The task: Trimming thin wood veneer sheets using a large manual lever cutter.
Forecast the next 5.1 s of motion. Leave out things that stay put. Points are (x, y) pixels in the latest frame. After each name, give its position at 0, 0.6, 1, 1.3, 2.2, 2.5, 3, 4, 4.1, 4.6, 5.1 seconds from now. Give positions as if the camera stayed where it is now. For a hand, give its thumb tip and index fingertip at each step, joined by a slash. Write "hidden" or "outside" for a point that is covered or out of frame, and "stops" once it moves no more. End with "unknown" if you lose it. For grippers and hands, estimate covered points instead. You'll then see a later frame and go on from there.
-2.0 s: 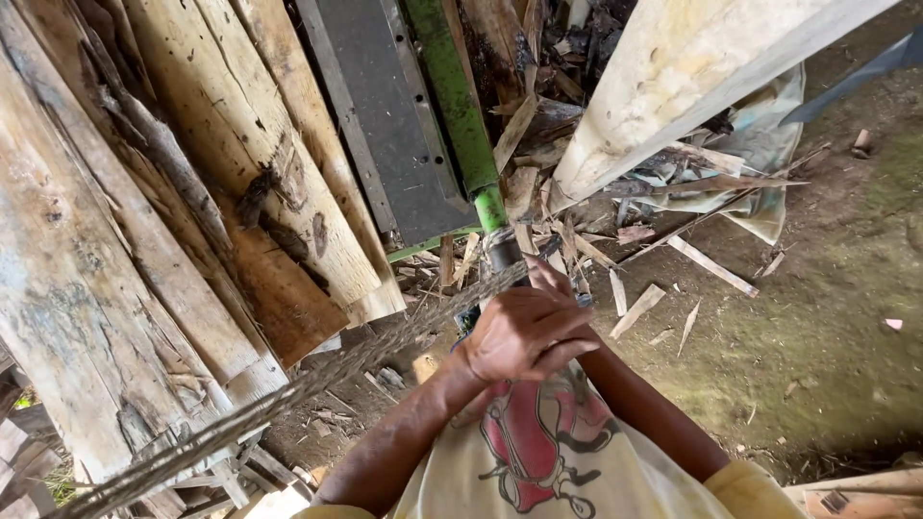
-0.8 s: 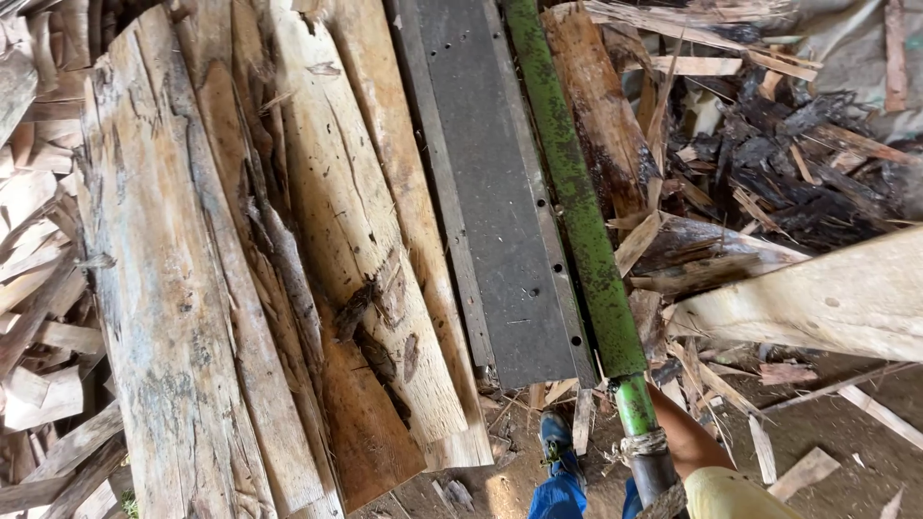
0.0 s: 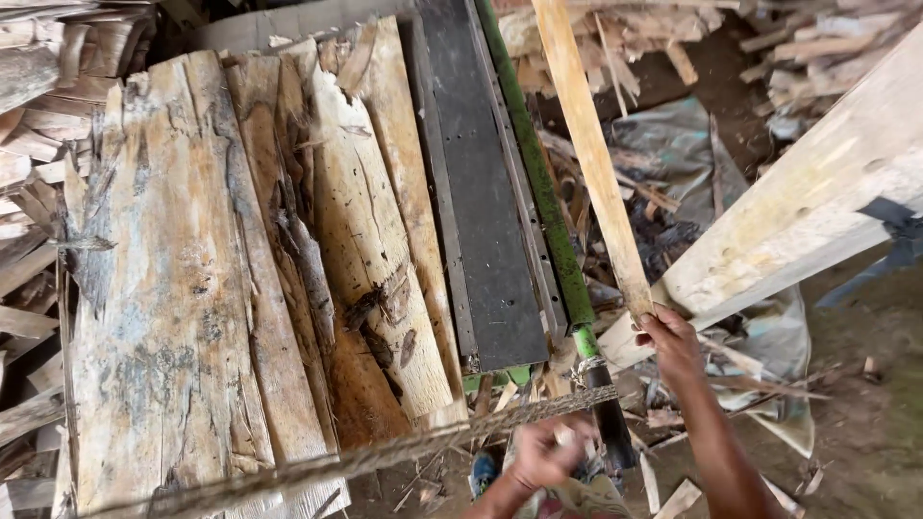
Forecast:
long narrow veneer strip: (591, 151) (318, 286) (252, 355) (383, 309) (381, 295) (380, 295) (435, 251) (511, 230) (519, 220) stops
left hand: (588, 428)/(592, 425) (331, 296)/(322, 283) (307, 339)/(289, 337) (425, 298)/(413, 304) (430, 295)/(425, 286) (356, 301)/(352, 287) (422, 275)/(423, 269) (539, 334)/(514, 301) (543, 319)/(518, 286) (545, 308)/(520, 277) (537, 305)/(519, 275)
right hand: (643, 317)/(639, 307) (582, 302)/(581, 279) (625, 365)/(627, 328) (605, 401)/(609, 359) (607, 406)/(617, 380) (605, 400)/(619, 372) (597, 397)/(612, 374) (601, 389)/(615, 352) (603, 397)/(616, 354) (608, 400)/(620, 351) (615, 400)/(627, 354)

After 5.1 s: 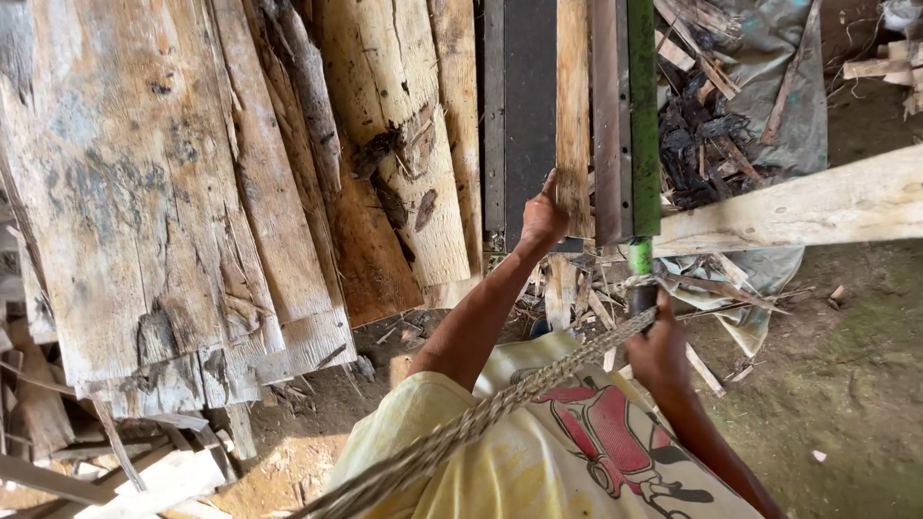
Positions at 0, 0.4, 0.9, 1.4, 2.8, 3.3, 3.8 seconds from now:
green cutter lever with blade: (643, 115) (615, 123) (636, 127) (627, 145) (617, 138) (675, 144) (612, 142)
long narrow veneer strip: (573, 94) (568, 96) (584, 93) (377, 99) (409, 166) (248, 263) hidden
left hand: (563, 209)/(550, 169) (559, 214)/(547, 170) (571, 187)/(570, 179) (499, 169)/(497, 167) (506, 169)/(496, 168) (408, 270)/(406, 260) (511, 380)/(521, 367)
right hand: (628, 330)/(654, 286) (598, 316)/(621, 281) (606, 324)/(634, 287) (603, 325)/(631, 293) (597, 321)/(622, 298) (611, 338)/(625, 317) (588, 341)/(602, 315)

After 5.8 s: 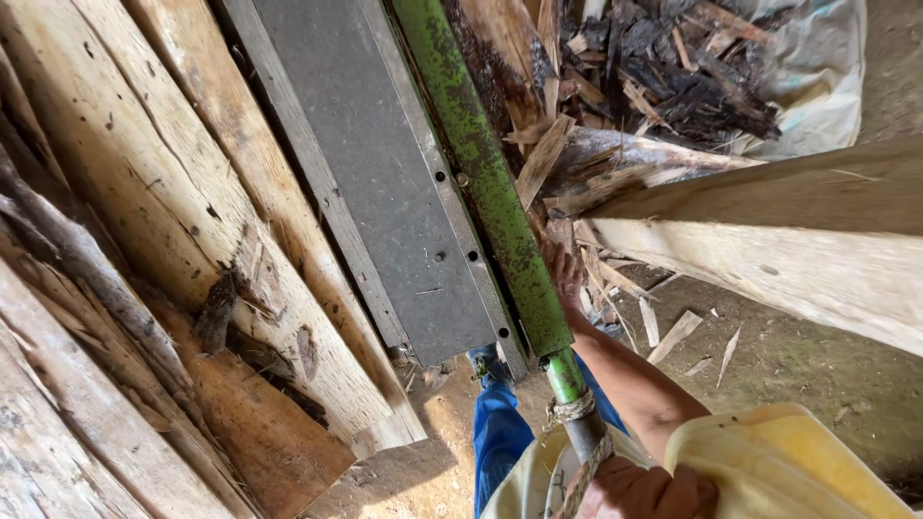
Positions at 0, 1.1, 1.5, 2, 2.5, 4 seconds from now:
wide jagged veneer sheet with dark streak: (505, 58) (594, 81) outside outside (233, 63) (298, 113)
small pale veneer offcut: hidden hidden (670, 290) (693, 366) (727, 477) hidden
right hand: (533, 279)/(546, 244) (643, 239)/(645, 190) (722, 278)/(753, 189) (512, 469)/(483, 419) (793, 502)/(811, 472) (511, 406)/(505, 365)

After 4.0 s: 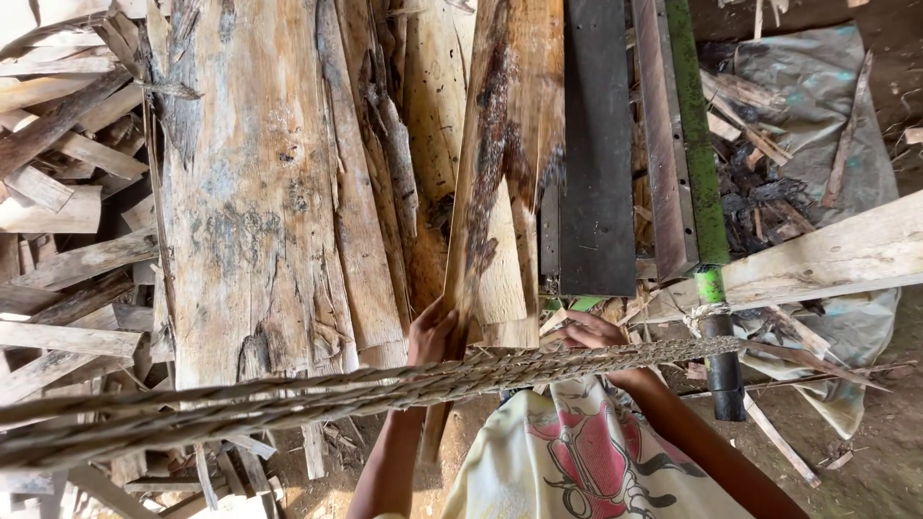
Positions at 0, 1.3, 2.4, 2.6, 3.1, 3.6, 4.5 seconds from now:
wide jagged veneer sheet with dark streak: (512, 101) (449, 60) (485, 145) (432, 131) (273, 235) (305, 266) (450, 237)
left hand: (451, 315)/(449, 300) (437, 131)/(428, 128) (493, 195)/(493, 203) (435, 187)/(440, 187) (262, 267)/(274, 261) (281, 291)/(288, 284) (446, 307)/(462, 305)
right hand: (570, 327)/(564, 314) (514, 275)/(548, 227) (661, 377)/(678, 369) (649, 356)/(659, 341) (606, 294)/(626, 267) (661, 367)/(671, 376) (664, 372)/(661, 362)

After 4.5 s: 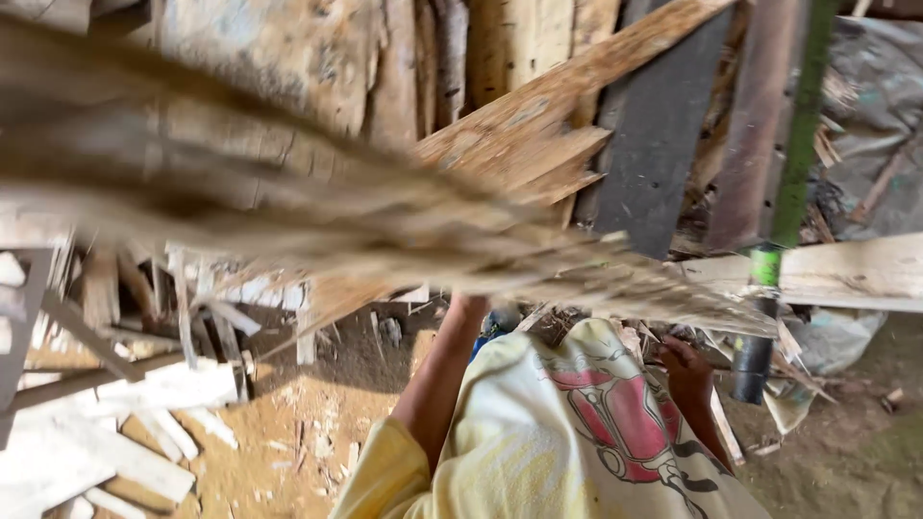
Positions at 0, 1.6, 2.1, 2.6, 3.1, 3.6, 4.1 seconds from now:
wide jagged veneer sheet with dark streak: (483, 166) hidden hidden outside (426, 148) (459, 167) (491, 150)
right hand: (663, 351)/(663, 341) (630, 340)/(626, 326) (616, 320)/(607, 309) (523, 268)/(517, 252) (621, 327)/(615, 312) (797, 364)/(762, 334) (732, 351)/(779, 274)

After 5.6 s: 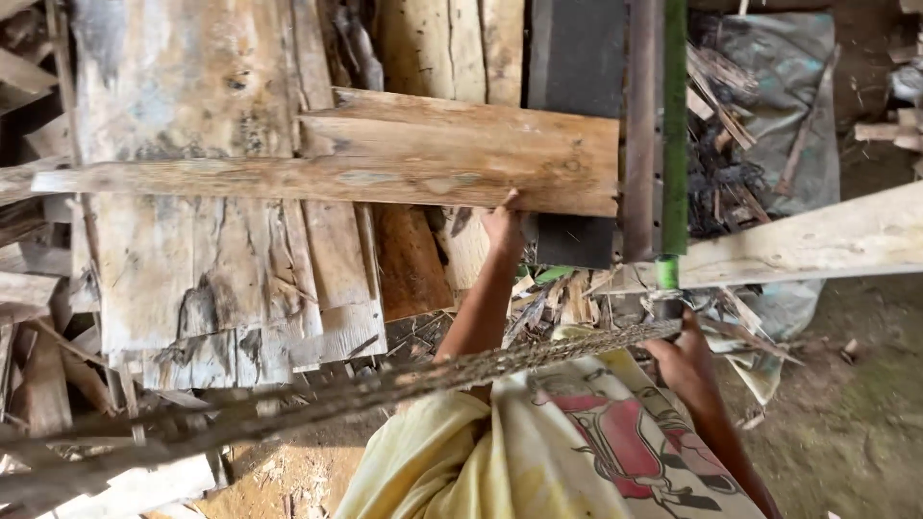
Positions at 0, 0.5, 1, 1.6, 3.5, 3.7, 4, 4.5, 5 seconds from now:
green cutter lever with blade: (672, 130) (685, 118) (692, 135) (694, 133) (692, 124) (692, 124) (692, 124) (692, 124) (694, 116)
wide jagged veneer sheet with dark streak: (425, 156) (511, 149) (525, 186) (483, 191) (250, 263) (265, 162) (475, 68) (588, 60) (581, 53)
left hand: (511, 190)/(506, 187) (487, 235)/(486, 234) (481, 264)/(467, 244) (514, 318)/(491, 266) (244, 311)/(251, 298) (269, 215)/(279, 225) (408, 39)/(414, 39) (542, 271)/(534, 247) (533, 260)/(524, 243)
right hand: (647, 341)/(662, 314) (646, 340)/(665, 314) (647, 340)/(671, 309) (653, 338)/(672, 303) (681, 289)/(662, 293) (588, 339)/(601, 342) (561, 358)/(566, 362) (588, 300)/(586, 285) (673, 340)/(689, 301)

